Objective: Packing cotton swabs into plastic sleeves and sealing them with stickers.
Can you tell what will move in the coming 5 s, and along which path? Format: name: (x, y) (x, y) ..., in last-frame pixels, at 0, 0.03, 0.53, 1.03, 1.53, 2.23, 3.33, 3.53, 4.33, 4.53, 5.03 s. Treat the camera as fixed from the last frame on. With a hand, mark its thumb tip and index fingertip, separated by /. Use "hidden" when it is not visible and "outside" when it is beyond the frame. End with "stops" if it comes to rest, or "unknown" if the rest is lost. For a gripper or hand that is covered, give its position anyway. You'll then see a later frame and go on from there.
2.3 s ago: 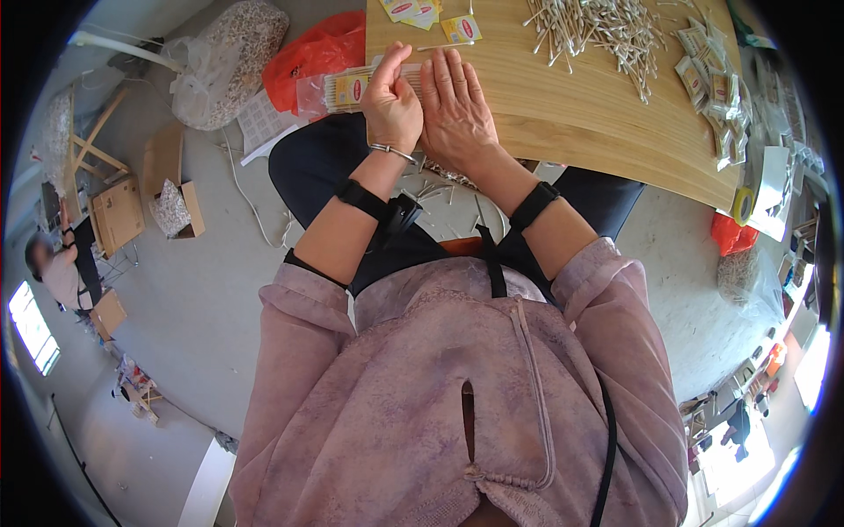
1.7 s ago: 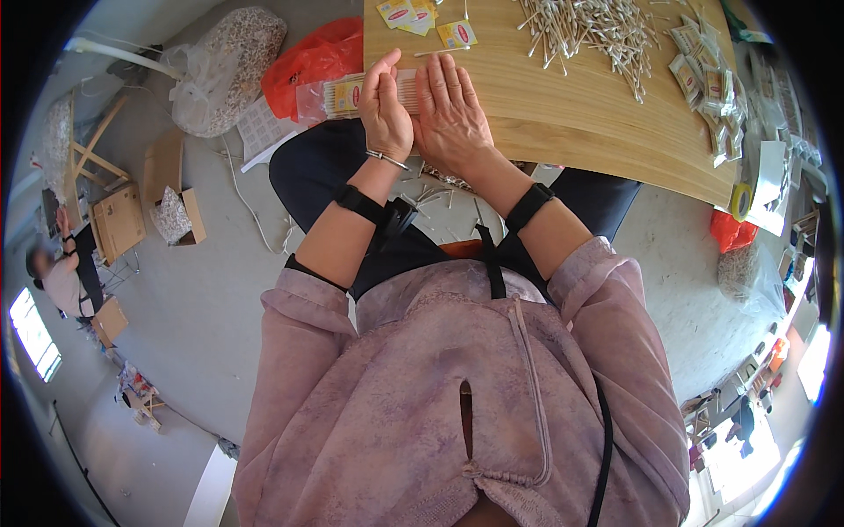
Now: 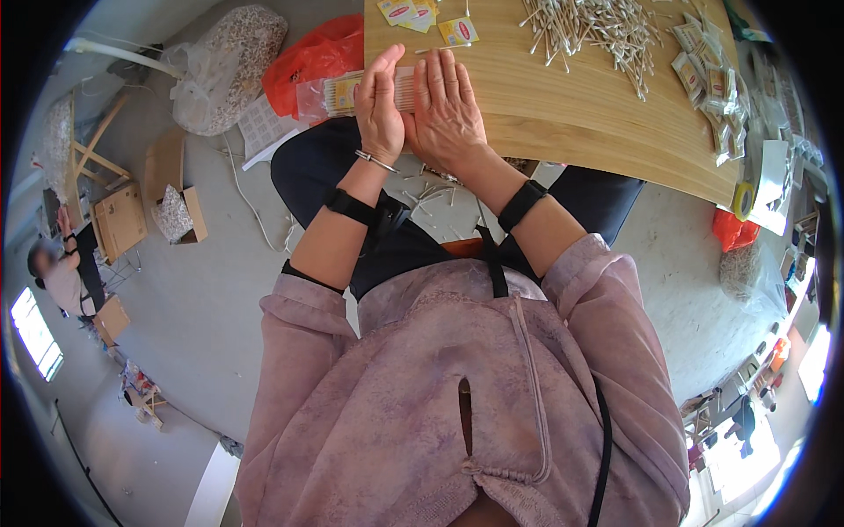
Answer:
clear plastic sleeve with yellow label: (336, 95) (336, 95) (336, 95) (350, 90) (355, 92) (357, 93) (363, 91) (361, 88) (331, 98) stops
bunch of cotton swabs: (405, 87) (405, 86) (405, 85) (397, 85) (393, 88) (394, 88) (379, 82) (372, 80) hidden hidden hidden
left hand: (382, 70)/(393, 48) (383, 70)/(394, 48) (378, 64)/(400, 54) (333, 73)/(326, 61) (336, 74)/(348, 64) (338, 75)/(349, 64) (346, 78)/(357, 65) (345, 77)/(357, 64) (397, 81)/(392, 58) (441, 89)/(443, 64) (454, 104)/(459, 99)
right hand: (401, 114)/(424, 63) (401, 114)/(423, 63) (406, 110)/(423, 63) (394, 107)/(415, 56) (381, 117)/(409, 57) (401, 78)/(427, 32) (371, 83)/(384, 42) (363, 84)/(379, 42) (439, 49)/(442, 40) (458, 77)/(460, 70) (514, 53)/(531, 27)

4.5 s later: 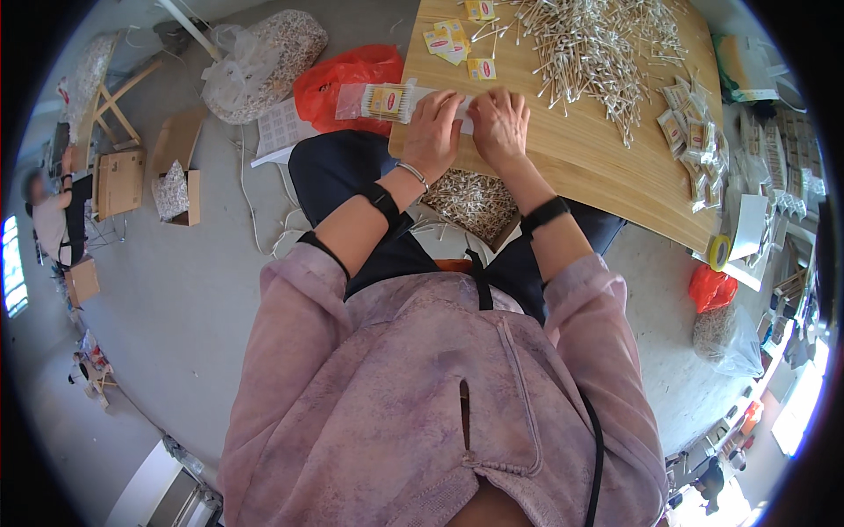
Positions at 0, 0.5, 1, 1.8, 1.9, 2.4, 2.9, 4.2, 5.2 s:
bunch of cotton swabs: hidden (474, 130) (447, 142) (450, 144) (460, 143) hidden hidden (488, 140) (471, 130)
left hand: (456, 121)/(462, 98) (464, 136)/(469, 132) (435, 147)/(444, 140) (441, 150)/(444, 140) (449, 148)/(452, 140) (428, 118)/(428, 101) (373, 83)/(392, 98) (473, 140)/(474, 134) (467, 138)/(471, 115)
right hand: (471, 114)/(475, 109) (523, 101)/(542, 81) (496, 124)/(494, 104) (500, 137)/(497, 126) (501, 130)/(500, 122) (451, 106)/(453, 82) (394, 144)/(419, 90) (522, 130)/(525, 121) (478, 134)/(486, 127)

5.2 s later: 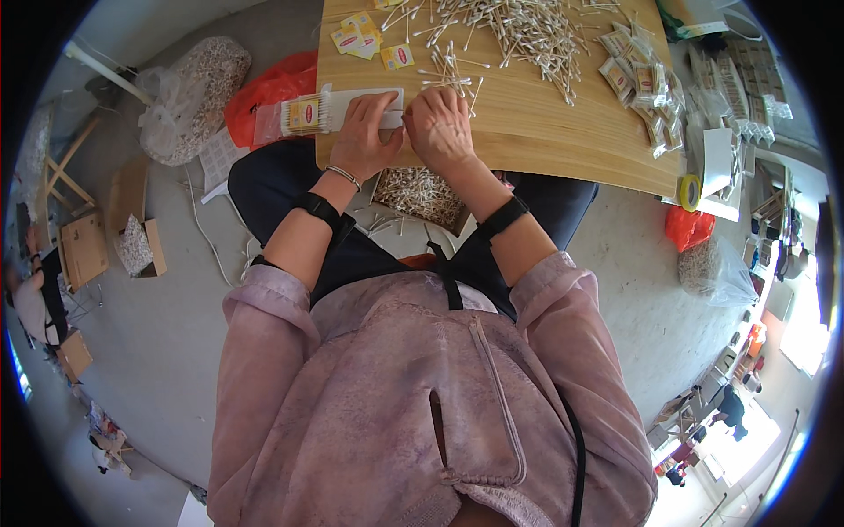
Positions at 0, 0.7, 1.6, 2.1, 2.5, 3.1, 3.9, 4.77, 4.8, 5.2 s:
bunch of cotton swabs: (401, 120) (419, 122) (419, 119) (411, 119) stops
left hand: (398, 129)/(398, 105) (402, 126)/(405, 120) (403, 128)/(405, 109) (405, 129)/(402, 101) (404, 127)/(391, 88) (407, 126)/(396, 90) (403, 125)/(389, 90) (420, 142)/(399, 101) stops
right hand: (409, 122)/(416, 113) (446, 94)/(448, 88) (457, 104)/(460, 100) (432, 114)/(428, 111) (409, 84)/(394, 78) (424, 110)/(415, 97) (455, 101)/(453, 81) (441, 82)/(448, 73) (441, 81)/(448, 72) (449, 88)/(450, 81)

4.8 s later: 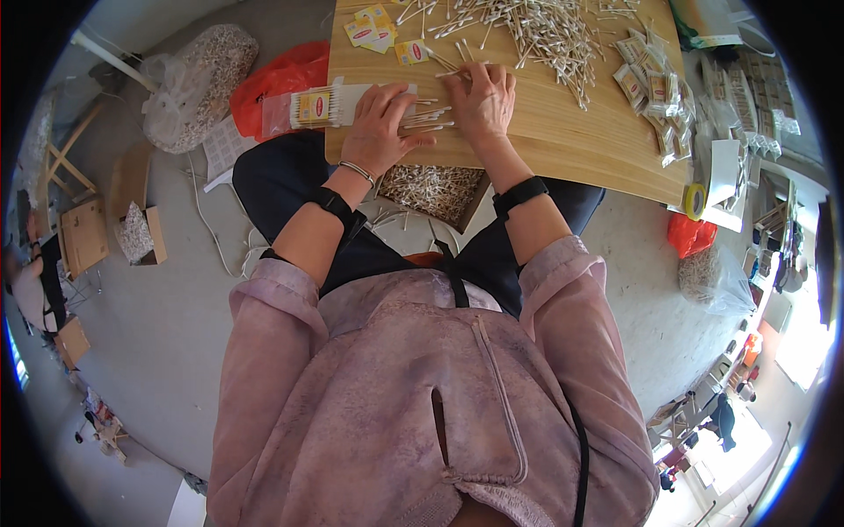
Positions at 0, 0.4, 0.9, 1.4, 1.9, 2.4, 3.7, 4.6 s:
bunch of cotton swabs: (423, 117) (425, 116) (426, 117) (416, 116) (427, 116) (427, 116) (427, 115) (402, 106)
left hand: (432, 140)/(413, 98) (431, 140)/(412, 98) (432, 140)/(413, 102) (432, 138)/(415, 91) (433, 137)/(415, 96) (433, 137)/(413, 100) (434, 138)/(415, 92) (384, 95)/(385, 70)
right hand: (455, 79)/(463, 71) (463, 87)/(464, 80) (489, 85)/(492, 73) (431, 111)/(428, 102) (480, 113)/(473, 101) (461, 113)/(463, 109) (449, 105)/(444, 90) (400, 140)/(420, 91)

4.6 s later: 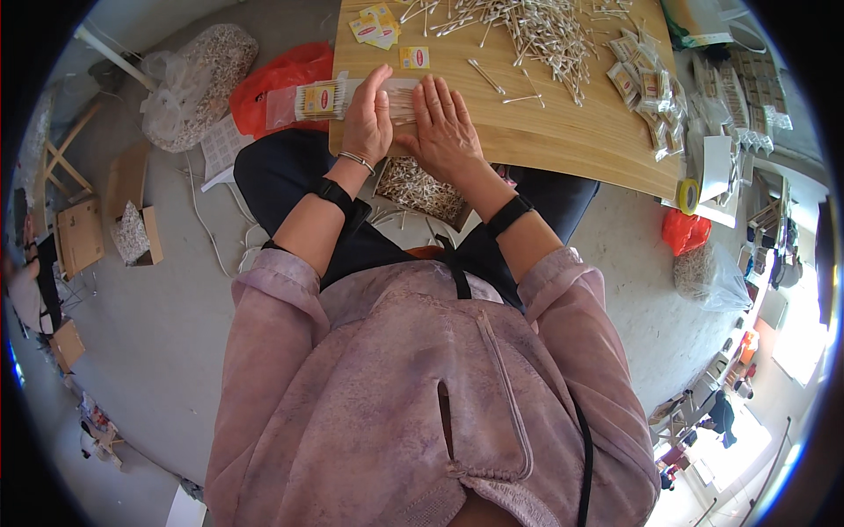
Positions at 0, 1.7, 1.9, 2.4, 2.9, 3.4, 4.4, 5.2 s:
right hand: (400, 136)/(420, 88) (414, 120)/(434, 74) (405, 119)/(426, 74) (392, 141)/(418, 94) (425, 102)/(442, 68) (437, 90)/(447, 63) (428, 90)/(426, 70) (396, 126)/(414, 73)

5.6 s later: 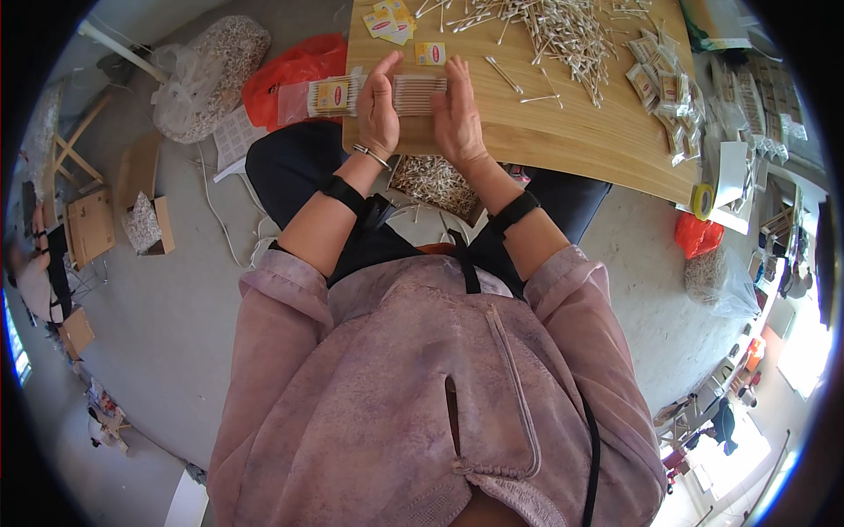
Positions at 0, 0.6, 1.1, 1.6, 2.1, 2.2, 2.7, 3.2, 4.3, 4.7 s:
right hand: (423, 99)/(443, 63) (439, 80)/(438, 54) (468, 93)/(472, 66) (440, 81)/(440, 52) (405, 127)/(431, 75) (401, 131)/(430, 77) (402, 141)/(429, 76) (413, 136)/(428, 77) (415, 131)/(429, 74) (417, 124)/(428, 73)

